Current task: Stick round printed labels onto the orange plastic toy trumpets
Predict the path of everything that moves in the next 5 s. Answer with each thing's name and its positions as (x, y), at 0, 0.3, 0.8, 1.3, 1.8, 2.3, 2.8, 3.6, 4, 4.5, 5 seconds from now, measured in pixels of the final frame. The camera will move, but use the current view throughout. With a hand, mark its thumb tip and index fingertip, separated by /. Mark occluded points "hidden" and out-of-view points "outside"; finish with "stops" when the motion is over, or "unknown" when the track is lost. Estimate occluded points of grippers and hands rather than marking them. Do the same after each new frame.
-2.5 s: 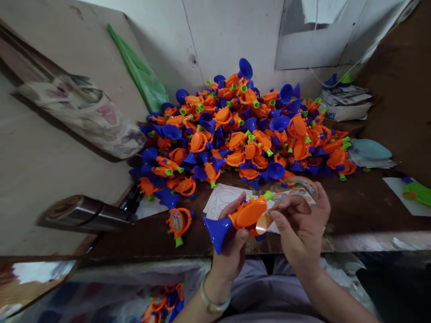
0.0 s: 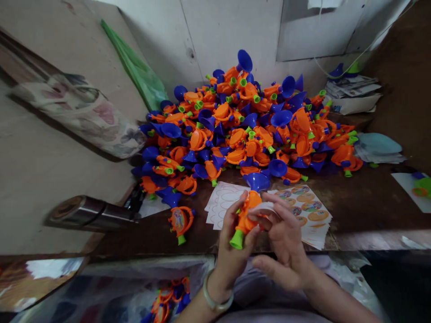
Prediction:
orange toy trumpet with blue bell: (249, 211) (251, 213) (251, 214) (253, 215) (250, 220) (158, 224) (154, 228) (158, 231) stops
white sheet of oval printed labels: (302, 209) (302, 209) (302, 209) (302, 209) (302, 209) (302, 209) (287, 209) (246, 211) (261, 208) (263, 218) (266, 213)
oval printed label: hidden (259, 220) (256, 222) (255, 223) (254, 223) (154, 225) (154, 228) (153, 233) stops
left hand: (257, 230)/(244, 200) (254, 230)/(243, 199) (258, 234)/(248, 202) (254, 228)/(250, 205) (250, 234)/(244, 211) (157, 230)/(148, 230) (183, 230)/(176, 225) (247, 217)/(243, 197) (250, 225)/(252, 220) (256, 230)/(257, 228) (237, 211)/(242, 213)

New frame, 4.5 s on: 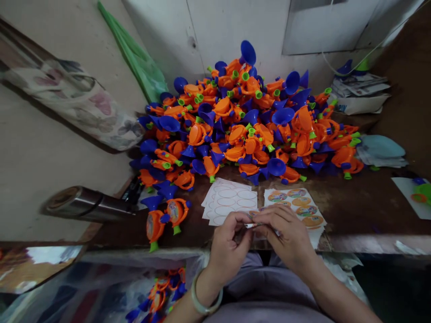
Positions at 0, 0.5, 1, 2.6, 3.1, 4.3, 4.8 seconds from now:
white sheet of oval printed labels: (255, 222) (259, 216) (247, 214) (228, 196) stops
oval printed label: hidden hidden hidden (274, 210) (261, 215) (258, 213) (252, 221)
oval printed label: hidden hidden hidden (321, 163) (297, 174) (283, 175) (290, 171)
left hand: (250, 230)/(251, 228) (232, 211)/(237, 212) (248, 219)/(239, 211) (251, 218)/(250, 206) (258, 245)/(245, 220) unknown
right hand: (257, 222)/(251, 224) (255, 261)/(247, 266) (257, 216)/(251, 195) (275, 210)/(314, 176) (261, 215)/(304, 181) (256, 212)/(288, 179) (262, 205)/(298, 178)

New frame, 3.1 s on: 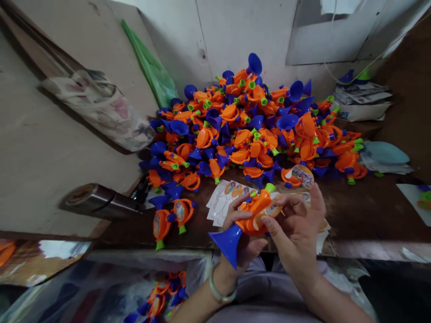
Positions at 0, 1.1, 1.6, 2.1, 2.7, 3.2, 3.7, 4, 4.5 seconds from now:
oval printed label: (267, 214) (264, 212) (258, 220) (260, 218) hidden hidden hidden hidden hidden
oval printed label: (301, 175) (287, 175) (295, 171) (297, 165) (267, 212) (254, 218) stops
right hand: (267, 214)/(309, 181) (262, 211)/(292, 180) (267, 205)/(303, 179) (274, 197)/(296, 173) (270, 229)/(272, 211) (261, 216)/(272, 211) (262, 216)/(272, 215) (262, 217)/(273, 215) (263, 215)/(269, 215)

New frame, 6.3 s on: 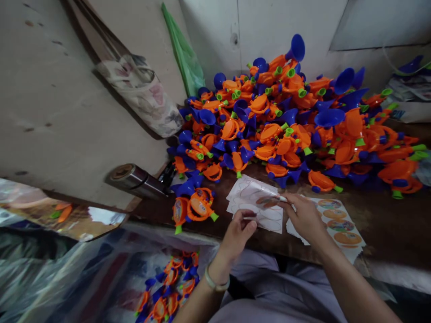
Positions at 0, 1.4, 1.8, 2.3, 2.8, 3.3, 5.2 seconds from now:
white sheet of oval printed labels: (261, 198) (270, 217) (271, 211) (279, 213) (269, 202) (310, 177) (269, 177)
oval printed label: hidden hidden hidden hidden (302, 171) (318, 167) (279, 220)
left hand: (259, 220)/(258, 220) (270, 216)/(271, 205) (269, 215)/(266, 201) (266, 206)/(266, 196) (260, 193)/(258, 190) (299, 184)/(283, 182) (265, 180)/(260, 180)
right hand: (280, 202)/(274, 202) (293, 214)/(287, 209) (295, 218)/(288, 215) (298, 238)/(284, 248) (307, 212)/(313, 194) (319, 195)/(323, 178) (288, 221)/(278, 227)

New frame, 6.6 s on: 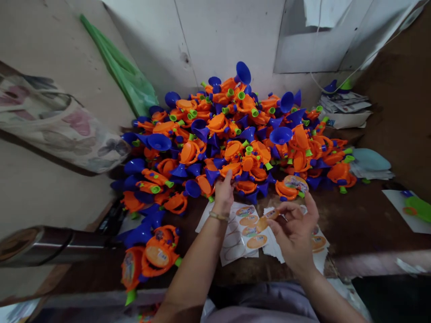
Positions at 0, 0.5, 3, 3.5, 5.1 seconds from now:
orange toy trumpet with blue bell: (231, 170) (224, 193) (243, 216) (250, 206) (245, 213)
oval printed label: (267, 220) (272, 215) (249, 218) hidden hidden
oval printed label: (296, 184) (301, 175) (300, 161) (272, 196) (249, 219)
left hand: (234, 167)/(230, 171) (232, 199)/(219, 188) (242, 223)/(232, 201) (262, 233)/(243, 196) (246, 225)/(238, 200)
right hand: (271, 219)/(304, 194) (271, 214)/(306, 188) (265, 199)/(292, 175) (245, 239)/(272, 198) (257, 211)/(263, 209)

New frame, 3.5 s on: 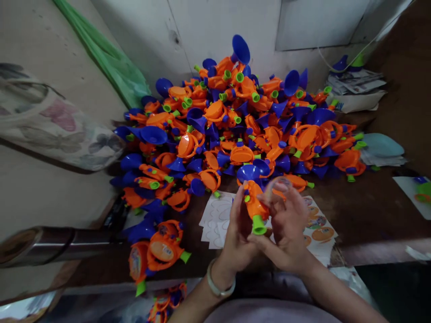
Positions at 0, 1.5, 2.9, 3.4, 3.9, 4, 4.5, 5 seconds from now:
orange toy trumpet with blue bell: (139, 261) (139, 261) (121, 273) hidden hidden hidden hidden hidden
orange toy trumpet with blue bell: (170, 230) (170, 230) (163, 250) hidden hidden hidden hidden hidden
orange toy trumpet with blue bell: (164, 249) (164, 249) (172, 239) hidden hidden hidden hidden hidden
orange toy trumpet with blue bell: (254, 200) (248, 207) (130, 299) hidden hidden hidden hidden hidden
white sheet of oval printed labels: (254, 230) (254, 230) (254, 230) (254, 230) (247, 231) (245, 229) (251, 236) (256, 256)
oval printed label: (135, 263) (135, 263) (116, 274) hidden hidden hidden hidden hidden
oval printed label: (162, 249) (162, 249) (172, 239) hidden hidden hidden hidden hidden
oval printed label: (277, 188) (253, 213) (131, 295) hidden hidden hidden hidden hidden
left hand: (267, 227)/(246, 188) (250, 219)/(240, 193) (109, 290)/(125, 277) unknown
right hand: (249, 235)/(278, 191) (261, 204)/(268, 202) (179, 250)/(178, 224) unknown

